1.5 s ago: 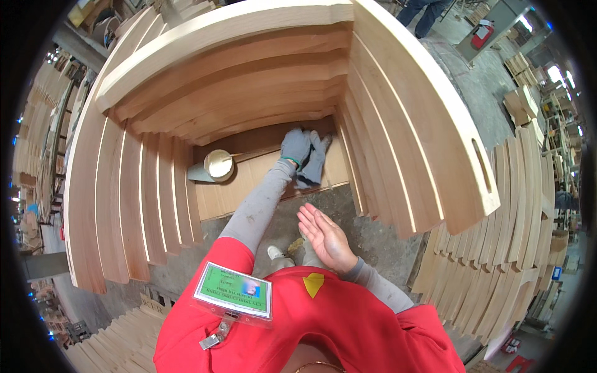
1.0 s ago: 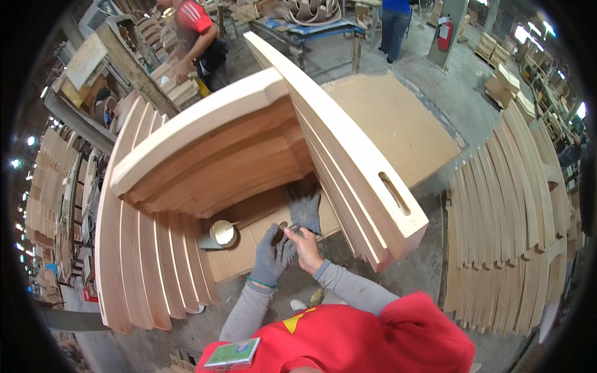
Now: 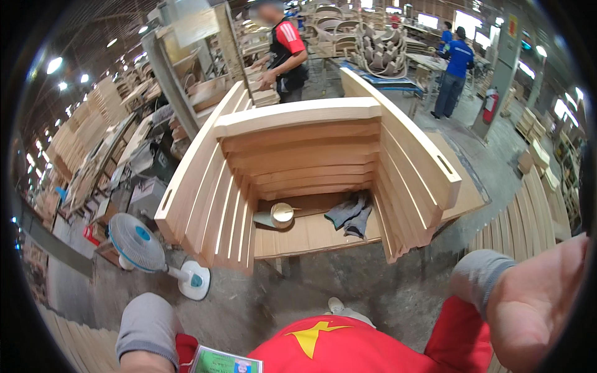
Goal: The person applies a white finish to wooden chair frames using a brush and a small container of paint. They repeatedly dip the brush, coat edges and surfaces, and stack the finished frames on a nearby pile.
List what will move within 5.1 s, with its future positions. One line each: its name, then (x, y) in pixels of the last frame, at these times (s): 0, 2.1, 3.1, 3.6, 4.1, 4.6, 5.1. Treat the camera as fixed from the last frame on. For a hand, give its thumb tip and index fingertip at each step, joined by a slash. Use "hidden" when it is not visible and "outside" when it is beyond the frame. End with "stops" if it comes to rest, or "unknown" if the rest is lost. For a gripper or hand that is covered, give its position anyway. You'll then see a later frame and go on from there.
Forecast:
grey work glove with green cuff: (342, 212) (342, 212) (342, 212) (342, 212) (342, 212) (342, 212) (351, 198)

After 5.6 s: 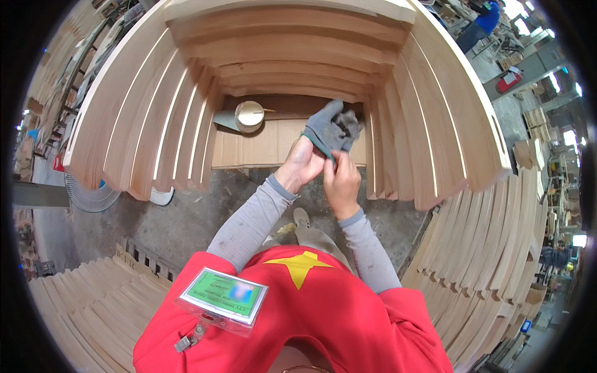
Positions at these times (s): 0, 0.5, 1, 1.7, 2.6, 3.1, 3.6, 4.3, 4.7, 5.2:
small cup of white paint with flat scraper: (249, 116) (249, 116) (249, 116) (249, 116) (249, 116) (249, 116) (249, 116) (249, 116) (249, 123) (239, 167)
thin wooden brush stick: (264, 110) (264, 110) (264, 110) (264, 110) (264, 110) (264, 110) (264, 110) (264, 110) (300, 103) (296, 130)
grey work glove with green cuff: (328, 129) (308, 156) (275, 162) hidden hidden hidden hidden hidden hidden hidden
grey work glove: (344, 135) (344, 135) (344, 135) (339, 136) (316, 170) (295, 179) (285, 181) hidden hidden hidden
left hand: (321, 121)/(337, 113) (315, 149)/(328, 149) (286, 121)/(301, 123) (342, 151)/(343, 143) (315, 189)/(314, 180) (302, 206)/(308, 202) (315, 232)/(314, 225) (224, 137)/(229, 139) (235, 136)/(240, 127) (200, 154)/(241, 137)
right hand: (330, 159)/(333, 155) (286, 185)/(292, 188) (250, 218)/(255, 219) (345, 170)/(341, 162) (322, 168)/(310, 156) (300, 174)/(282, 170) (284, 170)/(263, 162) (296, 114)/(284, 125) (319, 102)/(311, 101) (311, 117)/(313, 108)

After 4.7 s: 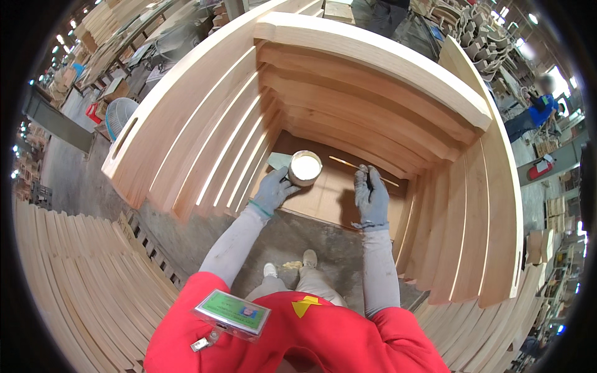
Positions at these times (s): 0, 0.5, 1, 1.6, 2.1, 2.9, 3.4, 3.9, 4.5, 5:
small cup of white paint with flat scraper: (305, 168) (299, 231) (244, 308) (213, 291) (98, 235) (126, 104) (135, 271) (147, 285) (147, 272) (156, 261)
thin wooden brush stick: (364, 172) (390, 264) outside outside hidden hidden outside outside (148, 352) (134, 310)
wooden chair frame: (381, 50) (381, 50) (381, 50) (381, 50) (381, 50) (431, 51) (332, 31) stops
left hand: (287, 174)/(294, 166) (262, 199)/(307, 197) (214, 258)/(266, 271) (178, 261)/(229, 251) (78, 231)/(110, 185) (126, 114)/(143, 87) (111, 249)/(134, 225) (124, 268)/(138, 244) (125, 264)/(135, 234) (137, 251)/(150, 226)
right hand: (377, 172)/(370, 168) (388, 220)/(392, 210) (309, 345)/(309, 343) (315, 358)/(322, 364) (506, 364)/(527, 342) (511, 233)/(515, 217) (313, 317)/(309, 310) (181, 344)/(170, 327) (215, 309)/(209, 300) (185, 268)/(191, 248)

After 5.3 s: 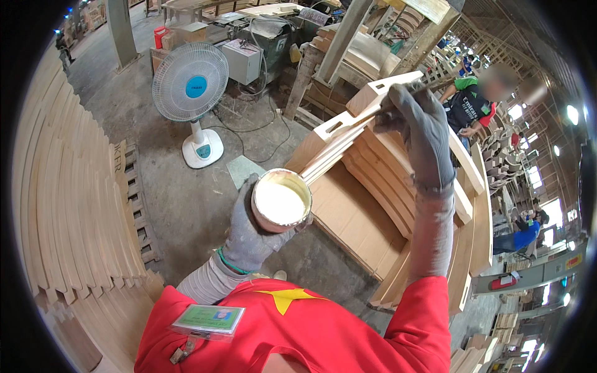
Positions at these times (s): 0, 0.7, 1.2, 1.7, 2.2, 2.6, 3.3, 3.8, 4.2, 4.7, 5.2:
small cup of white paint with flat scraper: (281, 200) (264, 202) (258, 200) (251, 199) (246, 198) (244, 200) (244, 195) (292, 212) (355, 234) (413, 250) (414, 244)
thin wooden brush stick: (382, 112) (367, 100) (375, 88) (371, 86) (360, 86) (362, 89) (395, 82) (358, 243) (401, 303) (426, 324) (494, 309)
left hand: (253, 183)/(284, 180) (234, 182)/(270, 180) (229, 179)/(263, 177) (222, 179)/(257, 175) (217, 180)/(252, 175) (216, 181)/(250, 175) (213, 176)/(250, 170) (258, 181)/(291, 165) (321, 206)/(362, 201) (397, 220)/(418, 218) (416, 220)/(426, 232)
right hand: (400, 89)/(391, 92) (372, 81)/(363, 86) (372, 77)/(367, 78) (363, 79)/(359, 83) (343, 98)/(343, 100) (350, 96)/(347, 97) (385, 89)/(377, 81) (347, 254)/(359, 228) (404, 315)/(419, 305) (415, 326)/(428, 321) (506, 312)/(503, 309)

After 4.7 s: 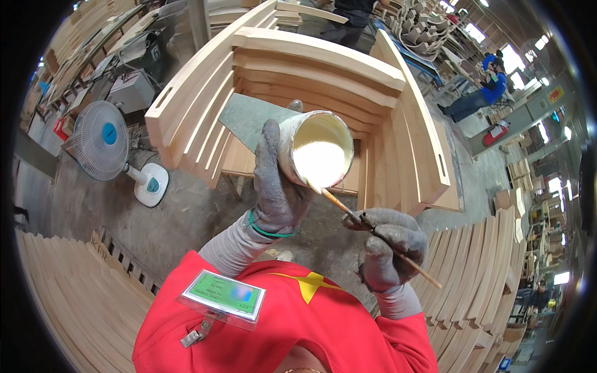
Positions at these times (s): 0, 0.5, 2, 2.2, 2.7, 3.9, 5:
small cup of white paint with flat scraper: (316, 150) (335, 141) (318, 120) (319, 120) (313, 104) (282, 46) (358, 150)
thin wooden brush stick: (379, 237) (488, 169) (478, 153) (473, 143) (480, 134) (438, 181) (414, 188)
wooden chair frame: (322, 49) (322, 49) (322, 49) (322, 49) (322, 49) (334, 51) (325, 40)
left hand: (262, 132)/(301, 113) (316, 116)/(344, 121) (331, 124)/(332, 111) (328, 116)/(332, 109) (308, 90)/(326, 94) (272, 34)/(290, 34) (338, 109)/(367, 119)
right hand: (366, 246)/(377, 233) (507, 167)/(501, 165) (466, 145)/(463, 153) (465, 140)/(463, 148) (470, 133)/(467, 142) (421, 172)/(430, 170) (394, 191)/(407, 181)

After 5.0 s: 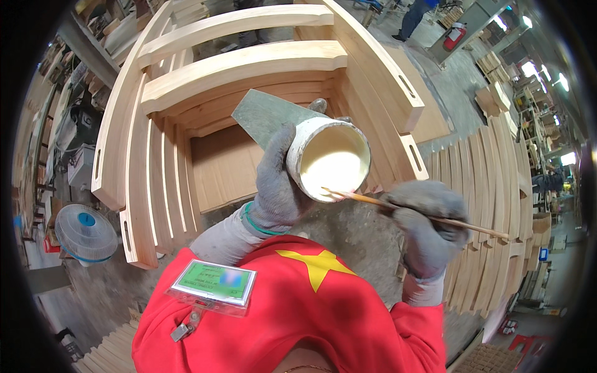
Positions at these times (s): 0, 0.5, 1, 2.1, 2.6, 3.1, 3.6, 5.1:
small cup of white paint with flat scraper: (328, 159) (336, 153) (338, 158) (293, 146) (287, 142) (282, 140) (284, 144) (183, 254)
thin wooden brush stick: (416, 213) (407, 217) (407, 240) (473, 154) (453, 138) (455, 136) (462, 152) (266, 302)
left hand: (282, 122)/(324, 109) (279, 128)/(326, 114) (286, 139)/(324, 121) (266, 129)/(299, 124) (263, 129)/(292, 122) (252, 123)/(290, 119) (261, 131)/(297, 124) (144, 277)/(151, 232)
right hand: (391, 222)/(405, 207) (399, 221)/(413, 210) (397, 234)/(402, 228) (457, 144)/(455, 151) (435, 136)/(436, 139) (438, 139)/(435, 139) (446, 156)/(446, 152) (269, 308)/(263, 294)

